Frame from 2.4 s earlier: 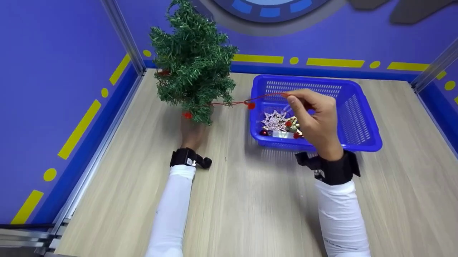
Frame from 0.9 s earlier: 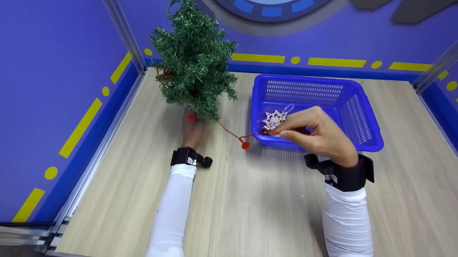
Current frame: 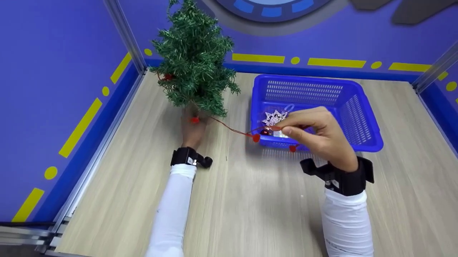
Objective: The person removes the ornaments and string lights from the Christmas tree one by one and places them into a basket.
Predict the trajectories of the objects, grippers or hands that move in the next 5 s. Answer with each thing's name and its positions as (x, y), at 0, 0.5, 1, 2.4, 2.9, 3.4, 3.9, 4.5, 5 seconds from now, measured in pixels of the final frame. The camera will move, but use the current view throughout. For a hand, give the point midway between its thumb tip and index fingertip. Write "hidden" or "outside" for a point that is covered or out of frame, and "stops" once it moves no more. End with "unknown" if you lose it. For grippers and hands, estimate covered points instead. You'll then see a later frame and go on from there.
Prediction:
small green Christmas tree: (195, 63) (200, 62) (200, 62) (200, 64) (201, 63) (200, 62) (200, 63) (205, 63) (206, 62)
red string lights: (250, 134) (245, 102) (251, 93) (241, 119) (240, 116) (228, 112) (229, 107) (220, 114) (216, 114)
right hand: (282, 133) (320, 111) (331, 96) (287, 150) (273, 130) (235, 123) (244, 117) (243, 131) (241, 133)

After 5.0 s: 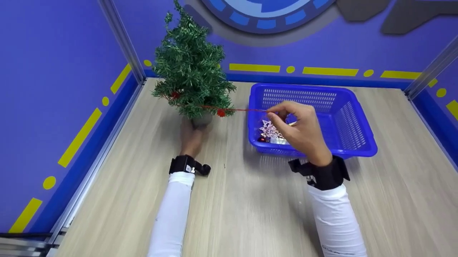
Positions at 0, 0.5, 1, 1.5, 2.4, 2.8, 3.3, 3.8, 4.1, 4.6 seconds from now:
red string lights: (240, 110) (235, 112) (233, 136) (232, 145) (237, 140) (238, 141) (243, 146) (257, 116) (271, 107) (276, 113)
right hand: (270, 118) (277, 116) (271, 134) (267, 155) (276, 154) (275, 159) (281, 152) (314, 118) (329, 105) (353, 97)

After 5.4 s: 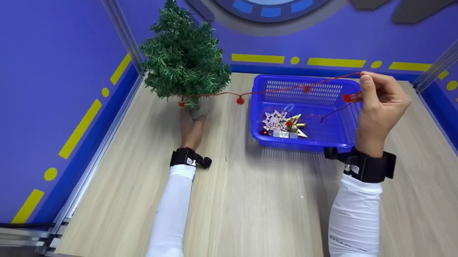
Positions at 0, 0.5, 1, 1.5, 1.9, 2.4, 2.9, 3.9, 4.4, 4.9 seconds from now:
red string lights: (281, 90) (280, 100) (278, 103) (257, 120) (254, 120) (254, 121) (252, 121) (245, 108) (246, 110) (244, 115)
right hand: (364, 78) (357, 79) (349, 83) (313, 111) (303, 131) (299, 137) (269, 121) (265, 116) (266, 116) (265, 121)

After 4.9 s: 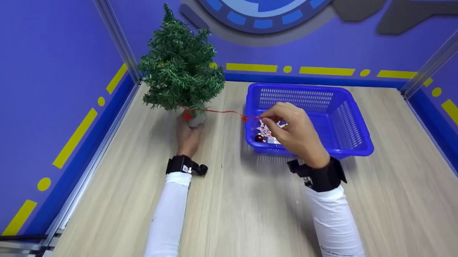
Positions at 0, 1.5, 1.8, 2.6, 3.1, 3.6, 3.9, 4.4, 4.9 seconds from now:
red string lights: (245, 117) (256, 103) (257, 105) (258, 107) (258, 112) (238, 129) (238, 129) (232, 129) (224, 127)
right hand: (264, 122) (283, 109) (285, 111) (291, 114) (288, 120) (268, 140) (260, 149) (242, 131) (233, 135)

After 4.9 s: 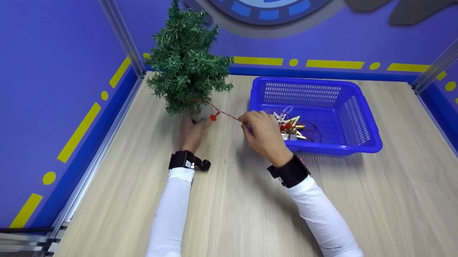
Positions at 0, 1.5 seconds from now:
red string lights: (235, 118) (247, 110)
right hand: (244, 125) (270, 108)

